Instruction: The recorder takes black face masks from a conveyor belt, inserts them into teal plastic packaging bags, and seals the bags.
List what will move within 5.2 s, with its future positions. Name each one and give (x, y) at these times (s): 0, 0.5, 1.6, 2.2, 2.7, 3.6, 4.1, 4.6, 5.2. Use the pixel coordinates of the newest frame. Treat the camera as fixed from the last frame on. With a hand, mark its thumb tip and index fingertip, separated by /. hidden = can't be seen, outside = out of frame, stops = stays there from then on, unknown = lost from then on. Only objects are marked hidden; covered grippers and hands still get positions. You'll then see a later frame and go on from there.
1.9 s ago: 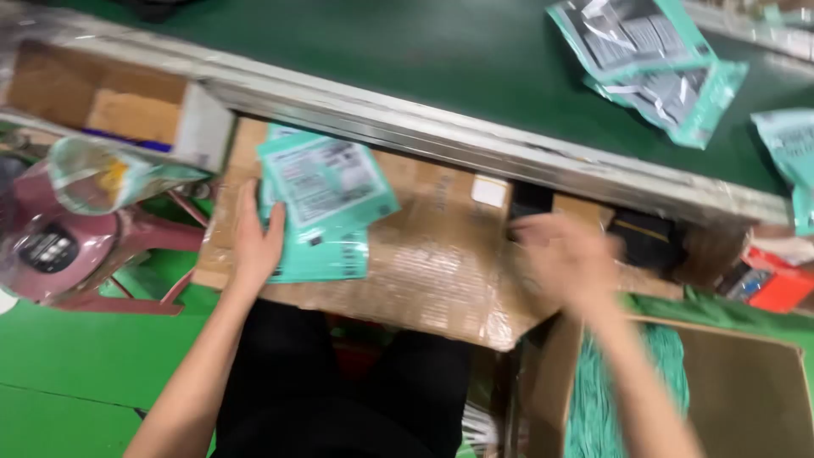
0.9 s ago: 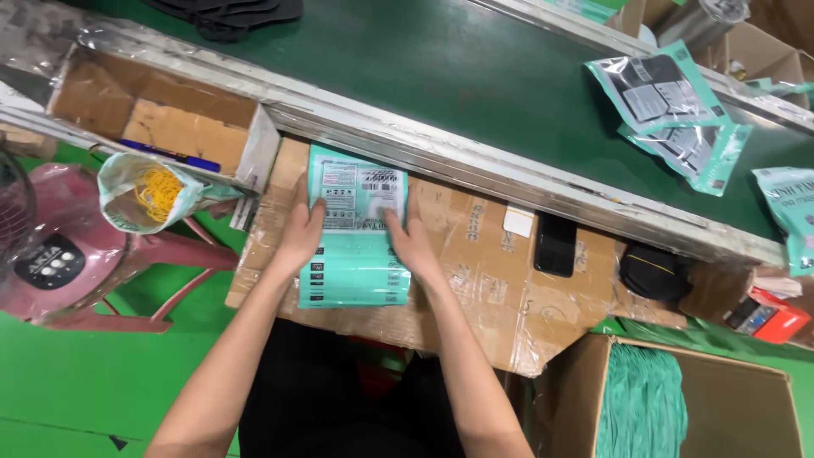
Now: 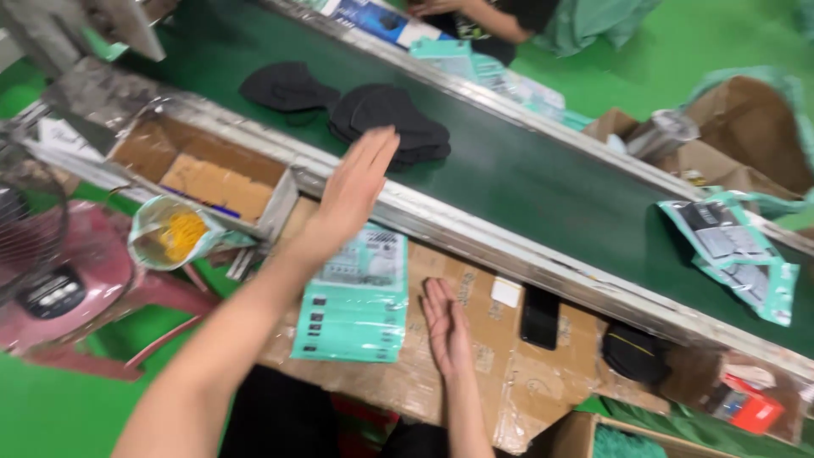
teal packaging bag: (365, 258) (365, 258) (365, 258) (365, 258) (363, 233) (456, 256) (409, 257) (445, 301) (442, 356)
bunch of black face masks: (392, 123) (530, 286) (492, 329) (481, 329) (441, 301) (444, 312) (437, 289) (451, 305) (441, 354)
left hand: (380, 180)/(393, 143) (502, 279)/(513, 274) (461, 376)/(466, 295) (456, 342)/(453, 297) (353, 280)/(360, 277) (398, 292)/(372, 250) (413, 312)/(409, 294) (450, 319)/(462, 282) (424, 308)/(425, 304)
right hand: (455, 300)/(440, 281) (516, 309)/(572, 275) (471, 353)/(532, 315) (466, 355)/(490, 325) (472, 303)/(479, 292) (467, 310)/(471, 312) (433, 332)/(431, 329) (477, 334)/(493, 330) (512, 337)/(511, 334)

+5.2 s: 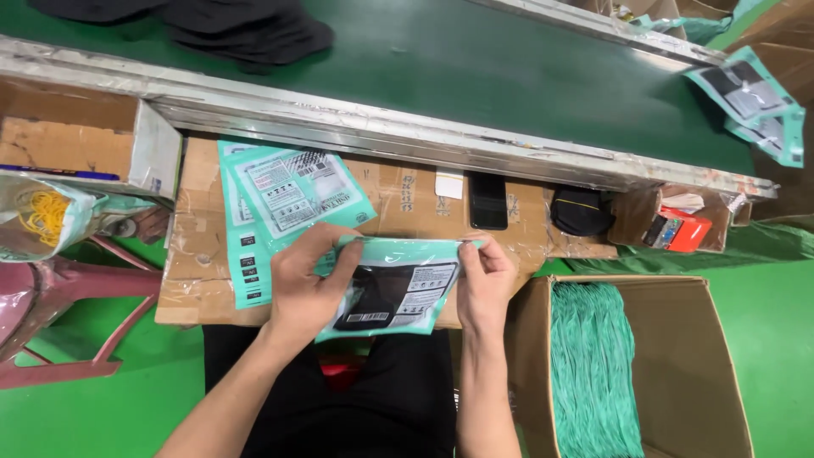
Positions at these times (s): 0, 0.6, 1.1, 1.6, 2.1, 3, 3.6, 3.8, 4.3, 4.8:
teal packaging bag: (392, 286) (383, 282) (391, 284) (571, 115) (579, 116) stops
teal packaging bag: (299, 191) (299, 191) (299, 191) (299, 191) (299, 191) (299, 191) (289, 187) (290, 187) (296, 199) (353, 212)
bunch of black face masks: (248, 28) (248, 28) (248, 28) (248, 28) (399, 48) (438, 264) (384, 233) (358, 232) (355, 251) (377, 254)
left hand: (357, 244)/(357, 240) (361, 254)/(363, 244) (385, 271)/(381, 252) (184, 26)/outside (370, 45)/(376, 36) (418, 286)/(409, 225) (309, 237)/(317, 230) (310, 246)/(318, 232) (316, 238)/(321, 235) (349, 271)/(344, 267)
right hand: (464, 246)/(462, 243) (429, 257)/(426, 255) (418, 264)/(416, 251) (514, 169)/(541, 149) (479, 215)/(491, 192) (419, 285)/(462, 235) (411, 226)/(408, 211) (389, 224)/(384, 212) (379, 230)/(378, 218) (396, 245)/(403, 228)

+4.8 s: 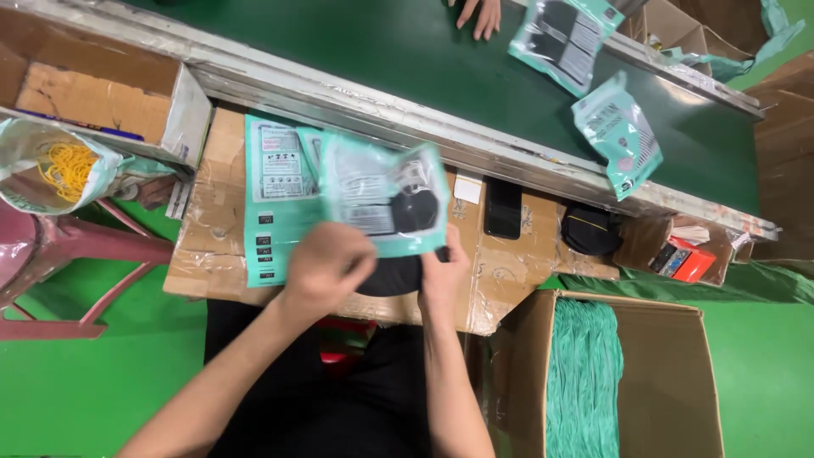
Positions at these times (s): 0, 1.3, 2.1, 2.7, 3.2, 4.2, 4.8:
stack of empty teal bags: (290, 210) (290, 210) (290, 210) (290, 210) (293, 209) (305, 225) (306, 216)
teal packaging bag: (384, 197) (401, 216) (417, 287) (415, 282) (717, 167) stops
teal packaging bag: (313, 155) (313, 155) (313, 155) (313, 155) (352, 184) (310, 196) (313, 186)
bunch of black face masks: (401, 242) (395, 225) (400, 293) (401, 298) hidden hidden hidden
left hand: (372, 255)/(369, 250) (421, 328)/(431, 311) (379, 248)/(378, 235) (399, 267)/(397, 260) (266, 203)/(230, 168) (269, 183)/(244, 164) (276, 180)/(254, 158)
right hand: (414, 238)/(423, 223) (429, 256)/(439, 237) (481, 255)/(483, 254) (432, 266)/(436, 260) (398, 250)/(399, 197) (373, 205)/(370, 199) (361, 197)/(361, 180)

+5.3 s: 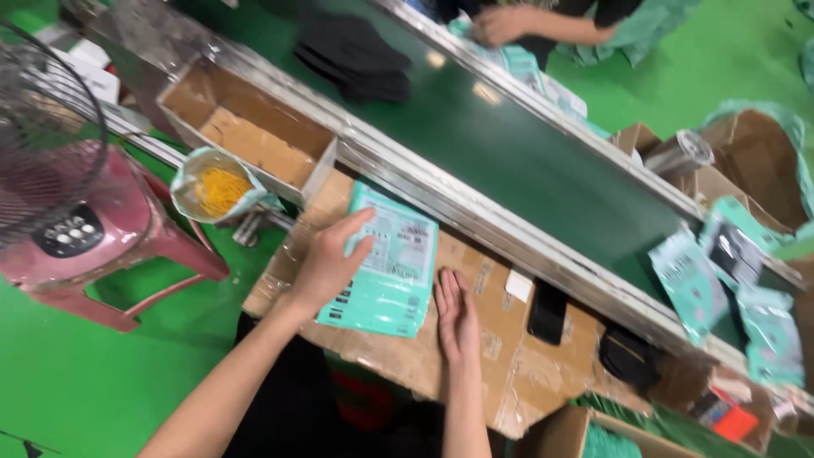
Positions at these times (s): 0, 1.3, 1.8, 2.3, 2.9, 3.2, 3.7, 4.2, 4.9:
teal packaging bag: (394, 242) (394, 242) (394, 242) (394, 242) (387, 221) (411, 235) (454, 254) (460, 254) (508, 309)
bunch of black face masks: (354, 57) outside (635, 312) (588, 299) (488, 289) (522, 290) (628, 294) (594, 267) (631, 317)
left hand: (370, 237)/(369, 208) (517, 311)/(537, 302) (476, 365)/(475, 281) (475, 334)/(472, 286) (383, 271)/(387, 265) (409, 276)/(417, 268) (422, 291)/(412, 265) (451, 321)/(451, 310) (476, 299)/(480, 288)
right hand: (466, 288)/(453, 271) (531, 324)/(570, 298) (482, 348)/(539, 315) (494, 343)/(510, 320) (445, 296)/(444, 286) (439, 298)/(441, 291) (477, 303)/(486, 287) (466, 315)/(460, 314) (543, 338)/(557, 319)

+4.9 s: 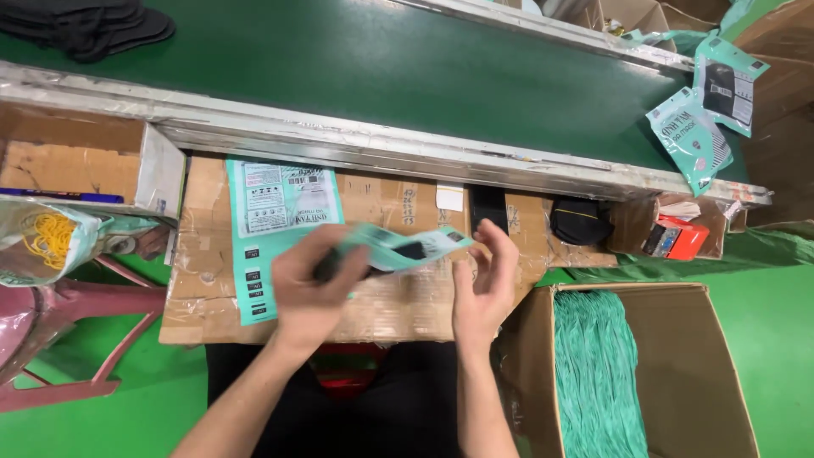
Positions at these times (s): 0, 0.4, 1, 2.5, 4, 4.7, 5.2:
teal packaging bag: (394, 248) (405, 298) (401, 288) (704, 148) stops
teal packaging bag: (285, 200) (285, 200) (285, 200) (285, 200) (285, 200) (248, 205) (318, 198)
bunch of black face masks: (375, 257) (392, 306) (387, 304) hidden hidden hidden hidden
bunch of black face masks: (95, 25) (95, 25) (95, 25) (461, 274) (430, 266) (338, 256) (368, 261)
left hand: (365, 249)/(367, 236) (371, 265)/(374, 258) (386, 276)/(384, 270) (472, 282)/(495, 273) (383, 290)/(383, 248) (302, 242)/(308, 233) (361, 280)/(357, 275)
right hand: (460, 256)/(466, 232) (472, 254)/(474, 255) (421, 270)/(423, 273) (463, 270)/(470, 243) (454, 266)/(458, 249) (361, 237)/(357, 223) (388, 253)/(399, 239)

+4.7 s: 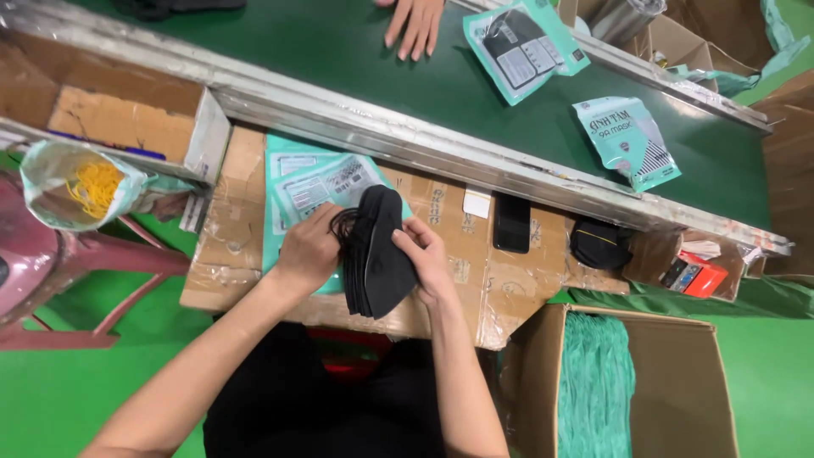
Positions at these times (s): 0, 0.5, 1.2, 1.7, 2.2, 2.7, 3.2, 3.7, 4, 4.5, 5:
stack of empty teal bags: (303, 219) (303, 219) (303, 219) (303, 219) (303, 219) (303, 219) (303, 219) (303, 219) (303, 219) (326, 225) (327, 231)
teal packaging bag: (331, 197) (387, 197) (380, 186) (417, 240) (468, 308) (443, 326) (430, 325) (443, 319) (413, 300) outside hidden
bunch of black face masks: (378, 252) (409, 262) (413, 228) (411, 245) (453, 310) (404, 329) (402, 324) (391, 315) (384, 309) hidden hidden
left hand: (341, 233)/(348, 225) (397, 279)/(396, 273) (379, 245)/(373, 238) (417, 299)/(434, 271) (401, 298)/(424, 280) (361, 289)/(363, 274) (340, 284)/(351, 280) (317, 238)/(326, 233) (306, 219)/(312, 214) (281, 242)/(265, 211) (279, 186)/(267, 167)
right hand: (396, 235)/(393, 221) (422, 255)/(435, 242) (421, 273)/(415, 258) (456, 285)/(469, 268) (475, 308)/(474, 307) (484, 292)/(488, 284) (462, 312)/(464, 311) (429, 319)/(433, 318) (414, 341)/(421, 321) (497, 239)/(488, 220) (387, 221)/(398, 205)

